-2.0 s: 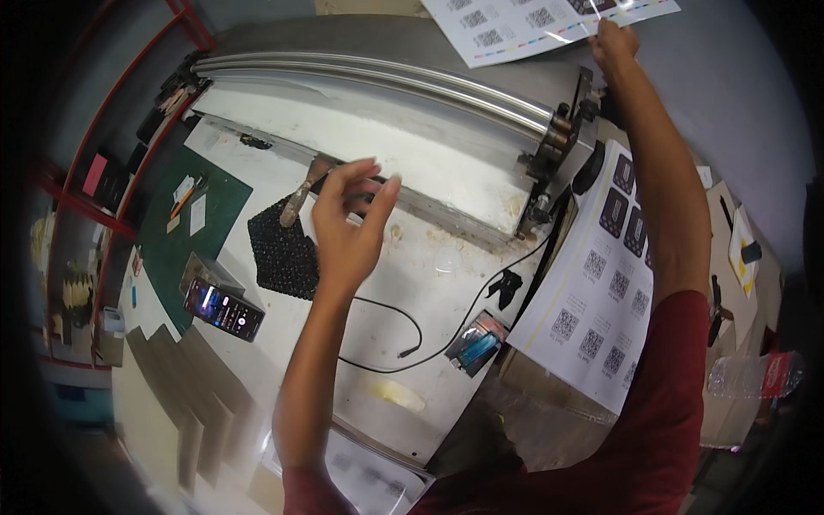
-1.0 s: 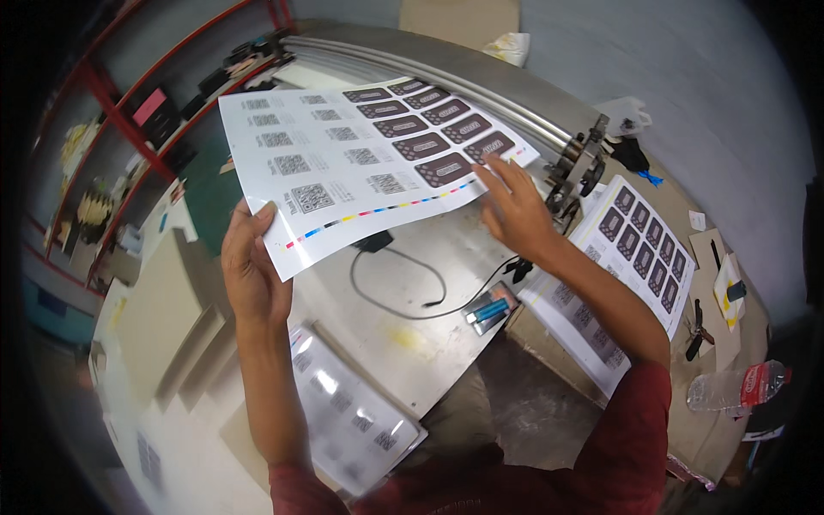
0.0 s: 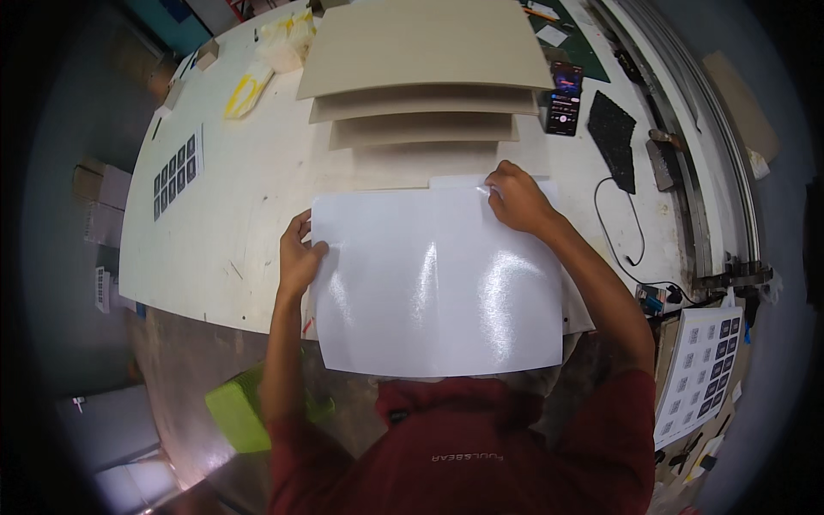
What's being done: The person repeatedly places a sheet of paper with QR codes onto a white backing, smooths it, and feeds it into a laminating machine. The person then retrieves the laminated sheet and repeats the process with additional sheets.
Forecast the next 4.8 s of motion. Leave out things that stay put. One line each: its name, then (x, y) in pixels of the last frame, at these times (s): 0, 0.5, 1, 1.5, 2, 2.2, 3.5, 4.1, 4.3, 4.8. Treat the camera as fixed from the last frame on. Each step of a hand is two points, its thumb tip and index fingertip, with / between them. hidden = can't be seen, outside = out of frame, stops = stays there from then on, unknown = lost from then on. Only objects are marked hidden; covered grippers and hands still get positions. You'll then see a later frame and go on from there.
printed QR code sheet: (438, 281) (438, 270) (397, 287) (397, 287) (397, 287) (397, 287) (397, 287) (397, 287) (394, 274) (493, 266)
tan cardboard sheet: (425, 45) (425, 45) (414, 52) (655, 215) (505, 265) (503, 266) (503, 266) (497, 266) (497, 266) hidden
left hand: (321, 248)/(315, 212) (332, 238)/(322, 207) (356, 230)/(334, 198) (419, 226)/(413, 202) (438, 215)/(437, 195) (438, 217)/(438, 197) (448, 269)/(436, 202) (404, 368)/(364, 329) (377, 367)/(304, 360) (499, 334)/(459, 268)
right hand: (496, 192)/(491, 184) (503, 182)/(497, 172) (469, 87)/(462, 62) (704, 259)/(711, 249) (561, 279)/(568, 259) (559, 280)/(566, 260) (559, 280)/(568, 262) (501, 320)/(510, 293) (502, 322)/(511, 295) (524, 305)/(528, 253)

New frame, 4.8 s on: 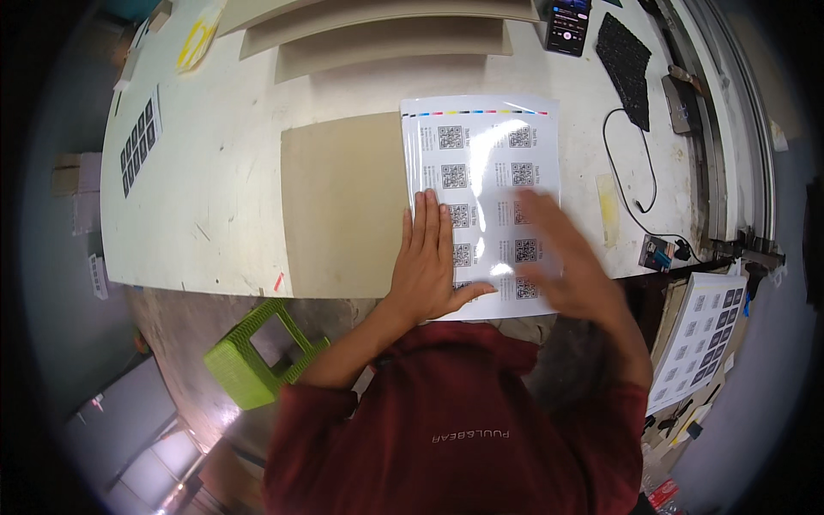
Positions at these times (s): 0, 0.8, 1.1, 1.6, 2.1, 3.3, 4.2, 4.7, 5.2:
printed QR code sheet: (483, 206) (479, 228) (479, 228) (479, 228) (479, 228) (479, 228) (479, 228) (479, 228) hidden
printed QR code sheet: (698, 335) (698, 335) (698, 335) (698, 335) (702, 335) (772, 153) (720, 214) (439, 253) (417, 212)
left hand: (490, 285)/(442, 207) (479, 284)/(432, 210) (450, 280)/(420, 215) (358, 186)/(349, 160) (592, 229)/(619, 206) (746, 133)/(725, 117) (609, 225)/outside (306, 229)/(287, 185) (303, 194)/(283, 162)
right hand: (519, 259)/(526, 195) (496, 194)/(526, 138) (592, 309)/(634, 282) (687, 374)/(677, 397) (693, 383)/(692, 397) (790, 204)/(780, 215) (777, 296)/(796, 279) (501, 147)/(492, 129) (465, 97)/(460, 75)

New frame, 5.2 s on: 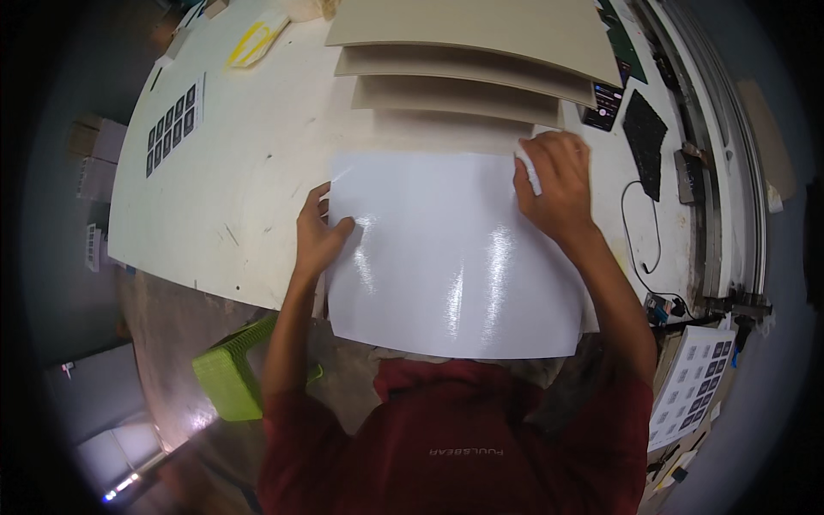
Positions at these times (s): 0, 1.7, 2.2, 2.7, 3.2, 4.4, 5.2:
printed QR code sheet: (451, 255) (418, 297) (418, 297) (418, 297) (397, 271) (516, 277) (516, 277)
printed QR code sheet: (691, 382) (691, 382) (691, 382) (691, 382) (691, 382) (691, 382) (669, 392)
tan cardboard sheet: (470, 26) (525, 259) (526, 258) (522, 254) (522, 254) hidden hidden
left hand: (348, 220)/(332, 185) (470, 222)/(470, 195) (477, 238)/(469, 194) (474, 266)/(470, 196) (371, 356)/(313, 335) (506, 326)/(474, 254) (411, 235)/(400, 198)
right hand: (521, 160)/(522, 142) (578, 276)/(592, 251) (578, 273)/(591, 249) (538, 304)/(552, 275) (518, 315)/(532, 282) (527, 216)/(556, 175) (674, 426)/(658, 447)

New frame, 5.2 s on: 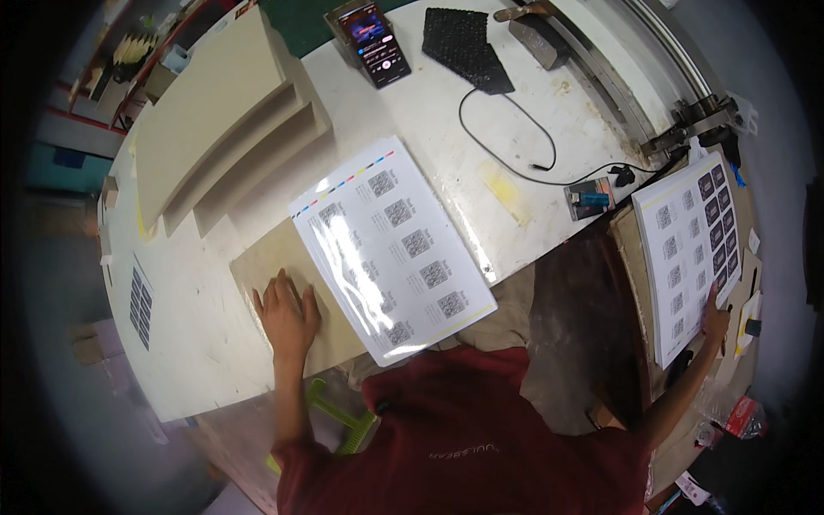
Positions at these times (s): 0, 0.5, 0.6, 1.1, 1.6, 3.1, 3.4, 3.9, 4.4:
printed QR code sheet: (689, 251) (785, 217) (806, 188) (711, 36) (636, 10) (312, 304) (269, 326) stops
tan cardboard sheet: (206, 109) (206, 109) (206, 109) (206, 109) (206, 109) (206, 109) (206, 109) (197, 148) (456, 197)
left hand: (305, 290)/(279, 270) (456, 204)/(460, 157) (518, 171)/(527, 128) (621, 36)/(606, 26) (539, 7)/(532, 2) (251, 296)/(233, 273) (245, 291)/(217, 277) (240, 300)/(207, 288) (292, 258)/(275, 238)
right hand: (712, 284)/(712, 313) (784, 309)/(789, 315) (797, 288)/(804, 290) (739, 67)/(732, 69) (754, 126)/(750, 129) (343, 185)/(334, 173) (309, 185)/(297, 172) (266, 103)/(238, 82) (526, 176)/(528, 152)

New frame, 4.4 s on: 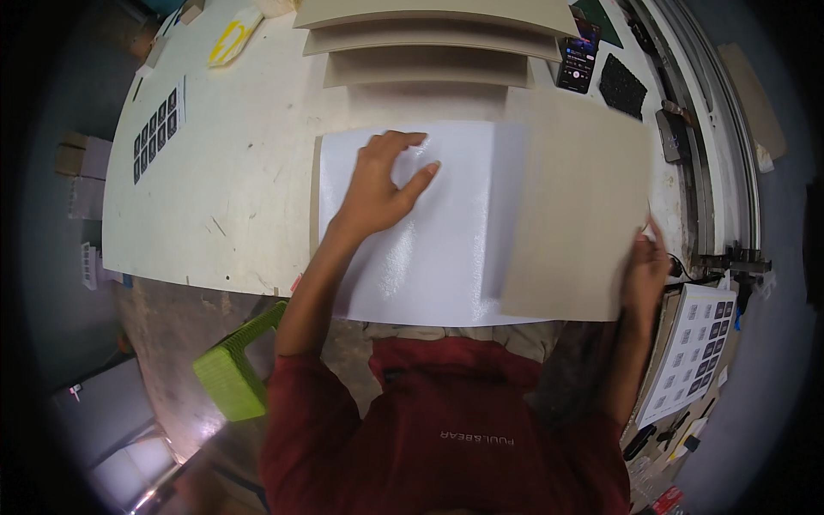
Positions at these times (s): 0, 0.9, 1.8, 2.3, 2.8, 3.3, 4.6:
printed QR code sheet: (431, 232) (431, 232) (431, 232) (431, 232) (510, 224) (504, 236) (504, 236)
printed QR code sheet: (689, 350) (689, 350) (689, 350) (689, 350) (689, 350) (689, 350) (667, 356)
tan cardboard sheet: (579, 212) (516, 221) (511, 220) (511, 220) hidden hidden hidden
left hand: (427, 169)/(421, 140) (455, 184)/(451, 158) (464, 230)/(451, 157) (375, 313)/(382, 269) (505, 275)/(464, 206) (502, 276)/(463, 209) (438, 187)/(437, 156)
right hand: (642, 231)/(647, 215) (578, 228)/(581, 210) (552, 248)/(569, 228) (508, 278)/(517, 249) (618, 236)/(616, 207) (485, 225)/(496, 173) (685, 393)/(681, 415)

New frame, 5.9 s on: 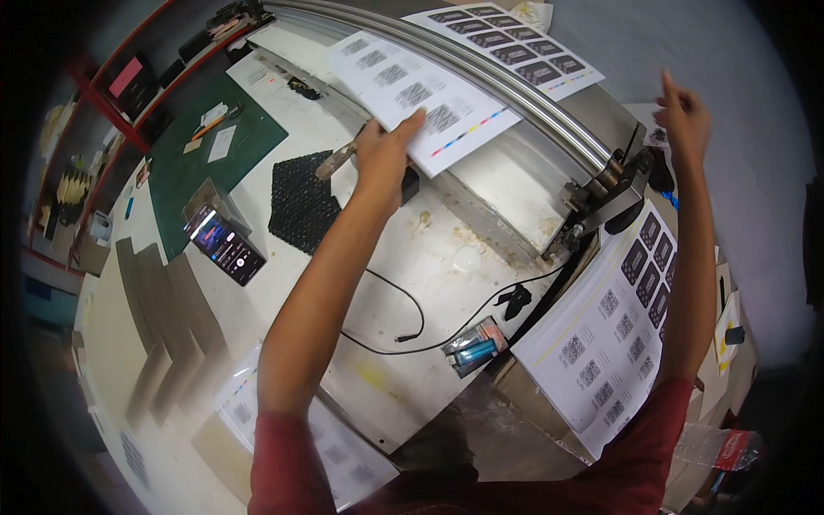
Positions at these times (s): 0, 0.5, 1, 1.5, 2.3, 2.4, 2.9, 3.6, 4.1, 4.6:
printed QR code sheet: (457, 80) (235, 159) hidden (270, 451) (266, 460) (266, 459) (252, 472) stops
tan cardboard sheet: (109, 341) (109, 341) (109, 341) (109, 341) (109, 341) (109, 341) (147, 326) (322, 263) (295, 435) (297, 430)
left hand: (421, 114)/(408, 115) (128, 220)/(140, 177) (150, 507)/(102, 459) (214, 452)/(198, 432) (211, 459)/(197, 438) (210, 456)/(196, 436) (212, 453)/(190, 440) (232, 452)/(211, 437) (249, 437)/(234, 417) (254, 433)/(239, 414)
right hand: (658, 73)/(661, 92) (482, 192)/(465, 161) (187, 450)/(124, 382) (248, 359)/(233, 352) (247, 367)/(236, 365) (246, 366)/(235, 364) (164, 392)/(142, 390) (437, 296)/(464, 212) (355, 410)/(347, 384) (353, 406)/(344, 381)

